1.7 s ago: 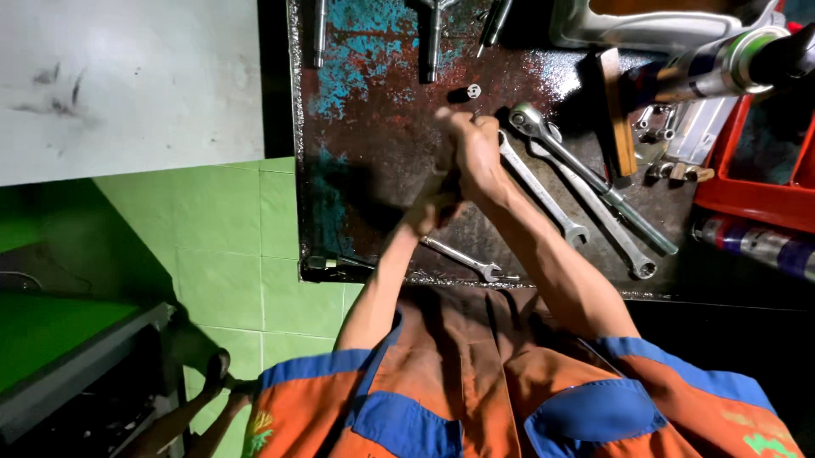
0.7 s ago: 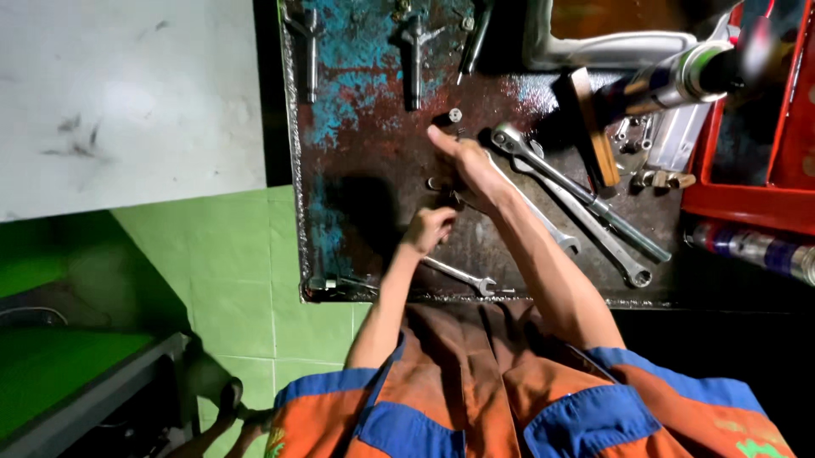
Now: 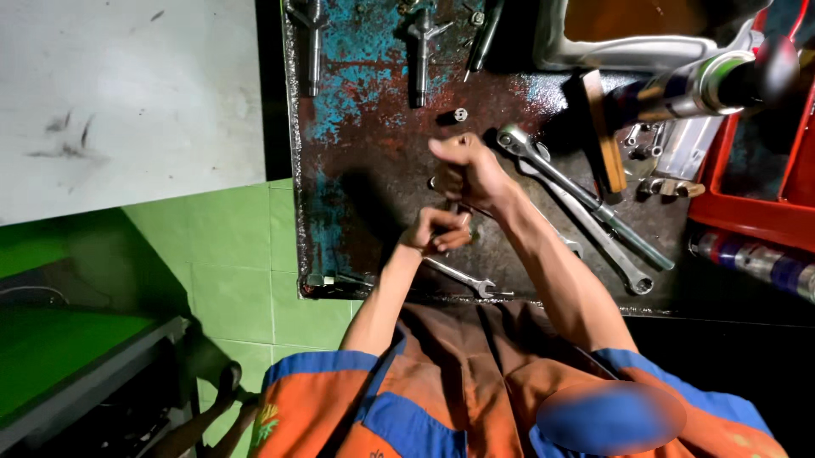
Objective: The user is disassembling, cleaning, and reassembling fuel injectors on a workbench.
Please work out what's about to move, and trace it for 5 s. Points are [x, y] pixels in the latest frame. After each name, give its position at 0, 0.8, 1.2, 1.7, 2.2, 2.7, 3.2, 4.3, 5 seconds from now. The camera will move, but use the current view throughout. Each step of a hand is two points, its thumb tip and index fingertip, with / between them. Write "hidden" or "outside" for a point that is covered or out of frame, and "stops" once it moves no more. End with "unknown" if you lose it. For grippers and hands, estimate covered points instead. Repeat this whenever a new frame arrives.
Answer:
dark steel fuel injector body: [457, 201] [454, 195] [453, 172] [464, 196] [473, 204] [563, 206] [669, 299] [637, 261] [409, 228]
left hand: [468, 216]/[449, 229] [460, 200]/[453, 199] [465, 195]/[452, 211] [462, 214]/[449, 222] [481, 216]/[459, 222] [554, 216]/[541, 225] [625, 314]/[615, 314] [600, 283]/[588, 279] [436, 233]/[422, 240]
right hand: [429, 137]/[458, 162] [438, 135]/[454, 150] [439, 121]/[458, 144] [456, 132]/[478, 148] [464, 151]/[477, 163] [607, 158]/[595, 180] [736, 280]/[710, 300] [708, 223]/[688, 257] [396, 217]/[409, 205]

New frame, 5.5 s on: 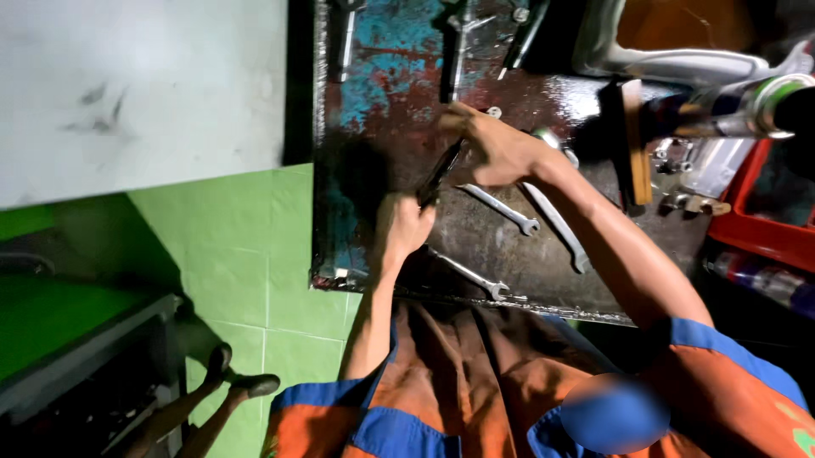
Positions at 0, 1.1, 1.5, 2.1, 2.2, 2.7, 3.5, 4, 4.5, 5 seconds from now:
dark steel fuel injector body: [433, 187] [404, 177] [401, 97] [412, 82] [409, 89] [403, 79] [382, 92] [390, 106] stops
dark nozzle retaining nut: [453, 151] [426, 153] [418, 53] [431, 36] [433, 42] [420, 26] hidden hidden hidden hidden
left hand: [433, 206]/[427, 209] [408, 191]/[400, 191] [404, 117]/[397, 126] [417, 98]/[402, 117] [416, 98]/[403, 116] [413, 95]/[400, 115] [397, 85]/[388, 106] [400, 98]/[389, 114] [397, 101]/[389, 114] [399, 106]/[390, 114]
right hand: [440, 176]/[447, 161] [417, 169]/[409, 149] [417, 82]/[405, 63] [424, 61]/[406, 42] [424, 71]/[415, 45] [421, 54]/[411, 25] [410, 32]/[410, 23] [410, 36]/[418, 21] [409, 56]/[414, 50] [422, 27]/[422, 11]

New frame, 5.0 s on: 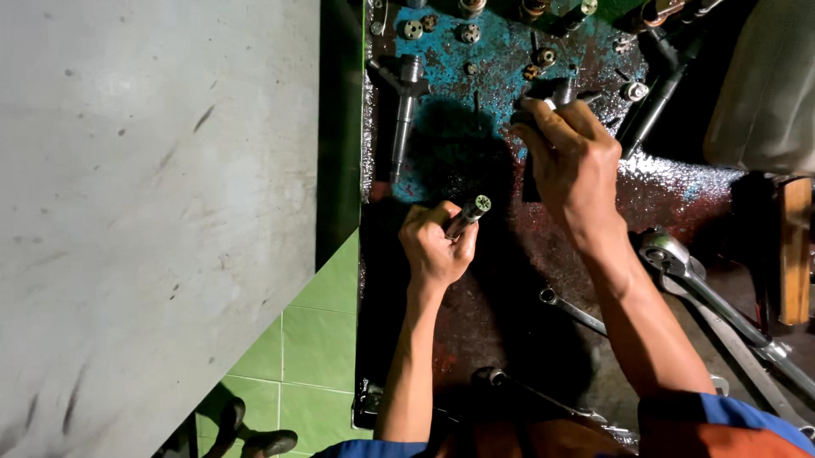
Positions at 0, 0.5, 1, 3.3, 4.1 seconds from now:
dark steel fuel injector body: [461, 221] [464, 220] [465, 217] [455, 160] [457, 165]
left hand: [474, 216]/[462, 227] [474, 212]/[462, 229] [475, 210]/[462, 228] [463, 176]/[449, 158] [463, 175]/[449, 159]
right hand: [516, 127]/[518, 108] [510, 151]/[512, 118] [500, 161]/[503, 142] [513, 22]/outside outside

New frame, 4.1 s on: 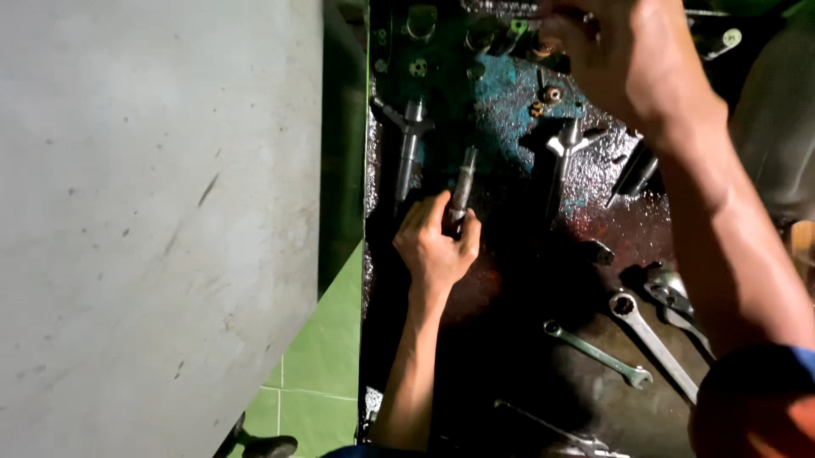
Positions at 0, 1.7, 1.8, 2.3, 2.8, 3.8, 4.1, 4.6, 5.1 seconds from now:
dark steel fuel injector body: [460, 201] [460, 198] [460, 197] [460, 196] [461, 196] [473, 233] [464, 218] [470, 241] [470, 251]
left hand: [466, 211]/[451, 195] [465, 210]/[453, 195] [465, 210]/[452, 195] [464, 210]/[452, 195] [466, 209]/[454, 193] [478, 246]/[469, 237] [474, 233]/[460, 212] [472, 259]/[466, 235] [470, 268]/[465, 255]

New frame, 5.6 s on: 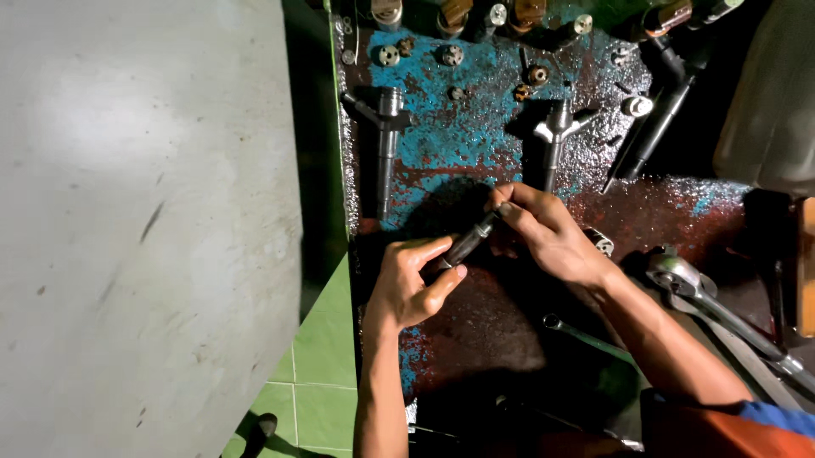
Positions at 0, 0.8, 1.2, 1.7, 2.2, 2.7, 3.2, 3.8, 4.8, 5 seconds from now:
dark steel fuel injector body: [461, 248] [462, 263] [453, 250] [453, 241] [457, 244] [453, 248] [460, 213] [532, 210] [545, 239] [564, 234]
left hand: [465, 270]/[453, 273] [464, 283]/[447, 282] [453, 272]/[441, 272] [456, 261]/[443, 244] [455, 264]/[450, 270] [451, 269]/[439, 274] [472, 222]/[465, 231] [441, 204]/[442, 176] [441, 156]/[437, 134] [448, 149]/[446, 132]
right hand: [498, 209]/[490, 220] [509, 238]/[516, 240] [502, 184]/[498, 190] [482, 120]/[486, 108] [500, 207]/[493, 206] [506, 217]/[501, 214] [503, 145]/[483, 134] [503, 202]/[526, 202] [537, 235]/[561, 240] [564, 230]/[602, 239]

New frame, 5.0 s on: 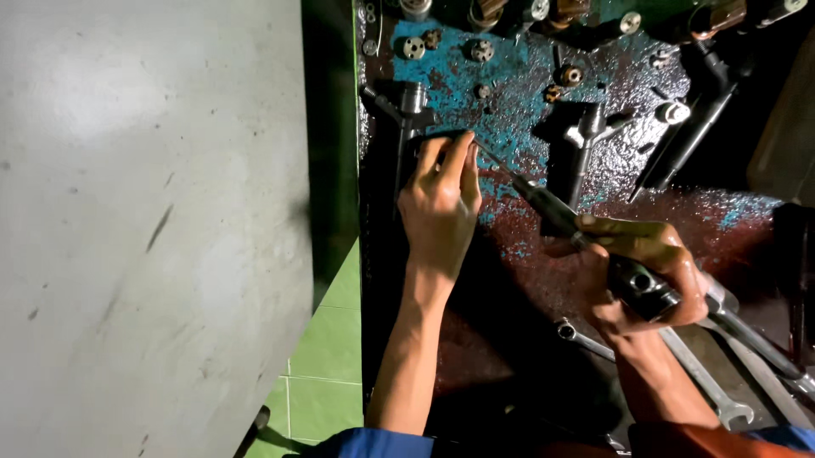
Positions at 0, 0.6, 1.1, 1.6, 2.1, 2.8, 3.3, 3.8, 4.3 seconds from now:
dark steel fuel injector body: [596, 247] [662, 278] [634, 272] [612, 267] [604, 275] [493, 240] [494, 256] [497, 212] [499, 163]
thin steel valve rod: [494, 158] [543, 197] [523, 202] [517, 169] [522, 146] [516, 88] [512, 80] stops
left hand: [473, 151]/[473, 132] [520, 178]/[532, 164] [491, 186]/[508, 180] [481, 193]/[484, 192] [502, 171]/[486, 154] [486, 122]/[485, 116] [502, 134]/[498, 123] [508, 216]/[497, 169] [519, 160]/[501, 123]
right hand: [601, 245]/[643, 256] [666, 294]/[637, 260] [643, 273]/[703, 285] [611, 264]/[636, 282] [587, 265]/[606, 264] [479, 226]/[492, 173] [553, 173]/[557, 166] [569, 102]/[593, 79] [561, 172]/[589, 160]

